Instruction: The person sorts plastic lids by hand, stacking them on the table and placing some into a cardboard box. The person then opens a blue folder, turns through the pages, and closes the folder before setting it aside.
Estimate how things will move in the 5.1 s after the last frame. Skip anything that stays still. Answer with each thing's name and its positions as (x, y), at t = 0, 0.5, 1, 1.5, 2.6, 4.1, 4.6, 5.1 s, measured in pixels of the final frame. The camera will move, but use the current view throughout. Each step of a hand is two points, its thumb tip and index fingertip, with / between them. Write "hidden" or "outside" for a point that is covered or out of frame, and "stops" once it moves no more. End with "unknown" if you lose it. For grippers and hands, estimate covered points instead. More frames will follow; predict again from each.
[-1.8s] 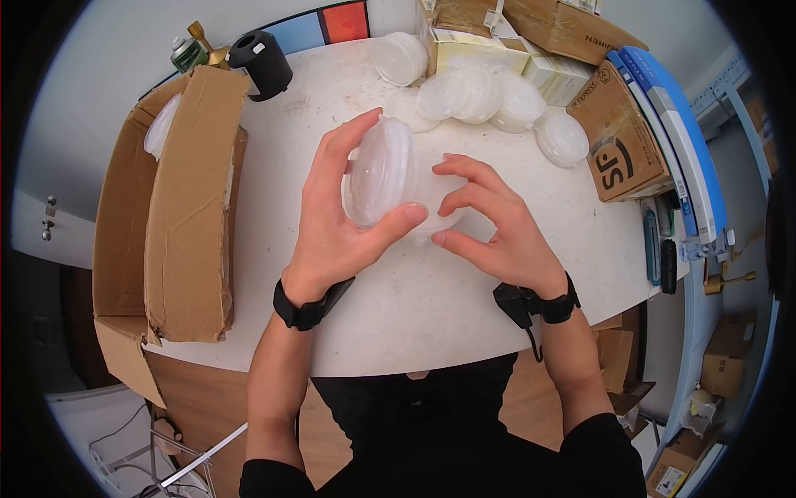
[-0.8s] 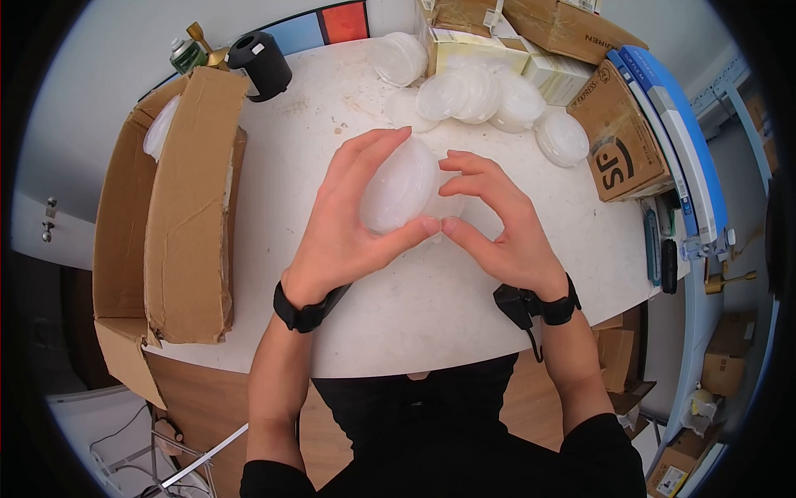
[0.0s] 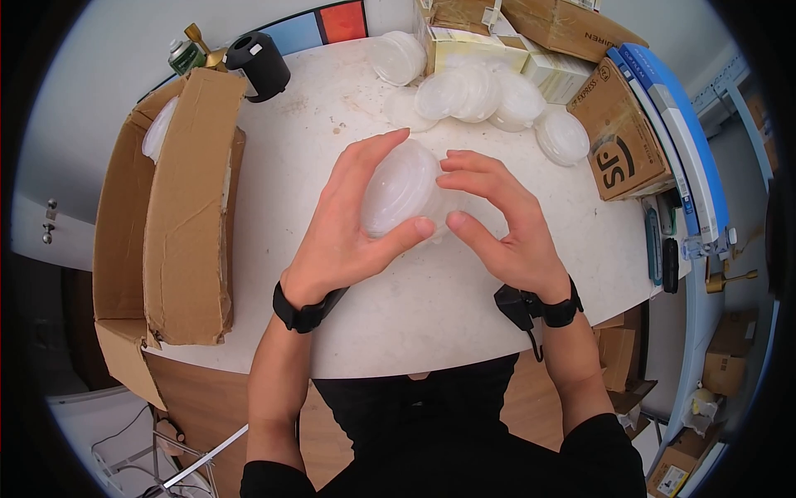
stack of translucent plastic lids: (400, 188) (400, 187) (385, 181) (382, 179) (410, 192) (412, 188) (398, 178) (390, 175)
left hand: (427, 229)/(401, 133) (424, 223)/(399, 135) (418, 220)/(384, 128) (414, 218)/(378, 123) (430, 238)/(424, 155) (428, 233)/(423, 158) (415, 220)/(404, 146) (410, 209)/(396, 139)
right hand: (450, 221)/(441, 184) (449, 219)/(446, 183) (450, 223)/(450, 185) (474, 192)/(468, 173) (451, 212)/(458, 187) (455, 216)/(459, 185) (458, 213)/(460, 190) (456, 239)/(456, 223)

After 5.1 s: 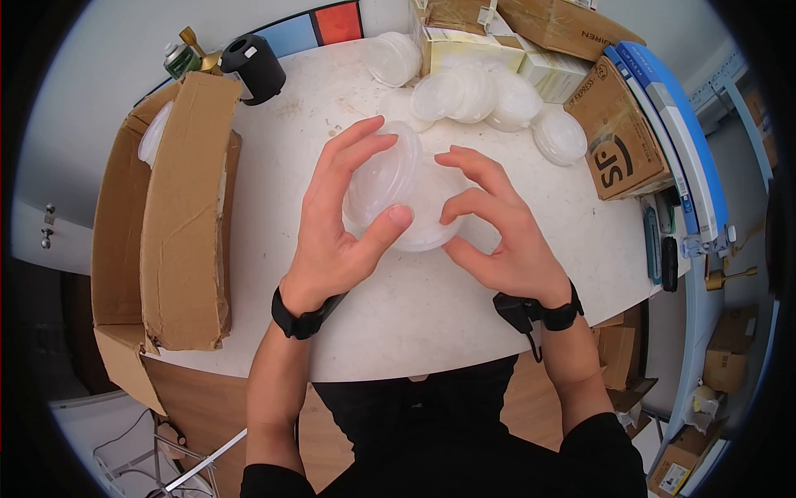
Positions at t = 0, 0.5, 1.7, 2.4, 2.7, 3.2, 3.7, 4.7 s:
stack of translucent plastic lids: (384, 178) (384, 178) (406, 188) (415, 199) (417, 201) (416, 199) (415, 201) (429, 236)
left hand: (406, 212)/(391, 141) (407, 208)/(390, 137) (428, 234)/(411, 153) (438, 248)/(427, 175) (434, 249)/(432, 182) (430, 233)/(426, 175) (417, 217)/(394, 162) (431, 273)/(415, 174)
right hand: (453, 242)/(452, 226) (479, 214)/(461, 195) (446, 243)/(442, 160) (445, 239)/(441, 168) (459, 219)/(443, 199) (452, 220)/(448, 208) (456, 224)/(446, 184) (436, 273)/(435, 167)

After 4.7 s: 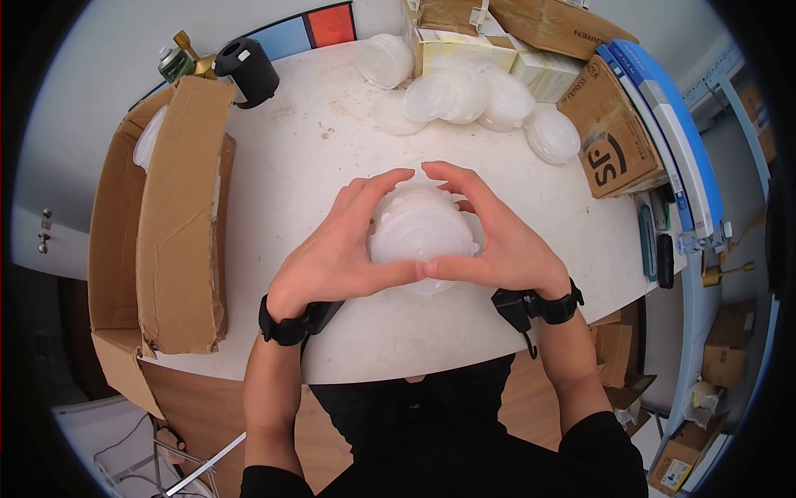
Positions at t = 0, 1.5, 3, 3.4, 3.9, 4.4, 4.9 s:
stack of translucent plastic lids: (422, 237) (418, 223) (129, 241) (128, 245) (133, 255) (143, 260) (139, 261)
left hand: (423, 274)/(407, 175) (423, 264)/(400, 165) (118, 260)/(114, 221) (119, 256)/(119, 243) (116, 262)/(123, 225) (139, 245)/(143, 224) (145, 265)/(142, 266)
right hand: (429, 274)/(427, 168) (434, 219)/(436, 156) (429, 204)/(426, 188) (423, 218)/(420, 199) (415, 246)/(411, 222) (417, 255)/(413, 229) (417, 259)/(412, 231)

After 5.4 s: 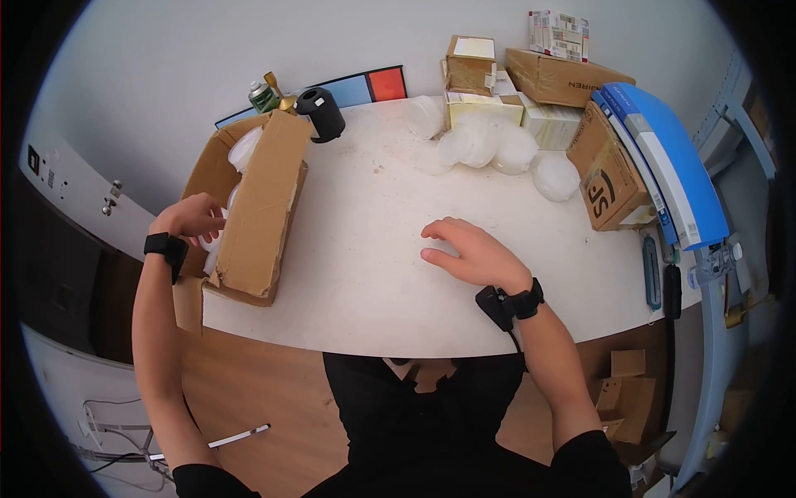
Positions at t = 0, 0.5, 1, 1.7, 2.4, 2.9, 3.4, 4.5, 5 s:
single translucent plastic lid: (454, 146) (454, 146) (455, 145) (457, 145) (458, 142) (449, 153) (431, 197) (418, 213) (419, 211)
left hand: (221, 226)/(216, 229) (366, 160)/(362, 145) (457, 178)/(459, 142) (460, 174)/(456, 148) (460, 171)/(452, 149) (453, 164)/(444, 163) (414, 202)/(409, 206) (387, 206)/(383, 212) (385, 201)/(388, 204)
right hand: (426, 254)/(428, 238) (427, 252)/(429, 237) (450, 217)/(453, 216) (465, 204)/(466, 208) (455, 199)/(449, 206) (459, 197)/(452, 203) (447, 201)/(442, 201) (434, 207)/(439, 201) (439, 204)/(448, 210)

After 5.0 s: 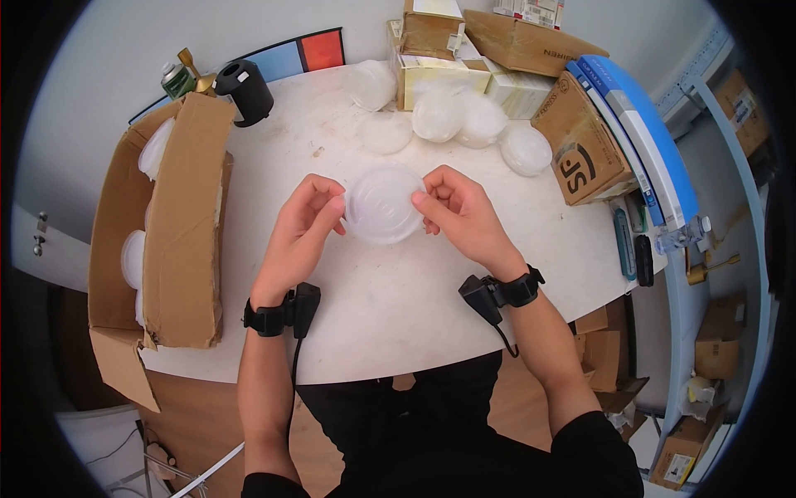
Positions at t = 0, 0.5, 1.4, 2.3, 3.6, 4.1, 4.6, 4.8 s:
single translucent plastic lid: (383, 205) (391, 202) (392, 204) (382, 204) (395, 202) (392, 205) (400, 199) (398, 226)
left hand: (342, 199)/(344, 201) (340, 200)/(345, 197) (337, 212)/(343, 194) (351, 210)/(356, 188) (346, 221)/(353, 177) stops
right hand: (411, 196)/(421, 201) (411, 195)/(420, 203) (410, 199)/(410, 185) (410, 200)/(410, 182) (406, 208)/(408, 165) (405, 211)/(404, 171) (414, 197)/(412, 162) (412, 215)/(406, 192)

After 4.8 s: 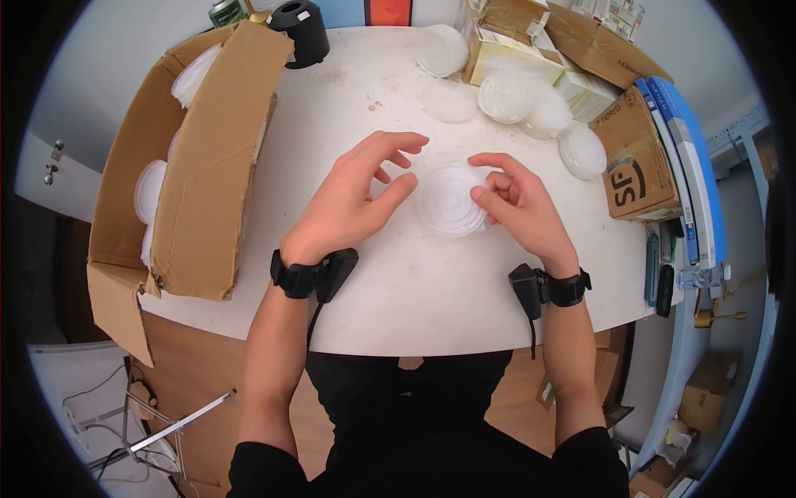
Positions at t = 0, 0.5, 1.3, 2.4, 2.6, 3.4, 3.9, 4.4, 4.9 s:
single translucent plastic lid: (451, 199) (436, 221) (436, 221) (436, 221) (436, 221) hidden hidden hidden hidden
short stack of translucent plastic lids: (581, 151) (581, 151) (584, 148) (534, 167) (488, 196) (440, 220) (445, 221) (451, 219) (453, 213)
left hand: (409, 180)/(424, 144) (415, 216)/(427, 182) (414, 217)/(425, 181) (418, 206)/(429, 175) (419, 227)/(432, 177) (409, 250)/(433, 160) (398, 246)/(431, 167) (411, 255)/(435, 171) (417, 243)/(432, 169)
right hand: (473, 191)/(469, 166) (564, 159)/(573, 150) (579, 156)/(587, 150) (524, 204)/(539, 129) (479, 238)/(486, 153) (444, 270)/(423, 191) (448, 270)/(424, 197) (456, 266)/(427, 204) (460, 260)/(441, 193)

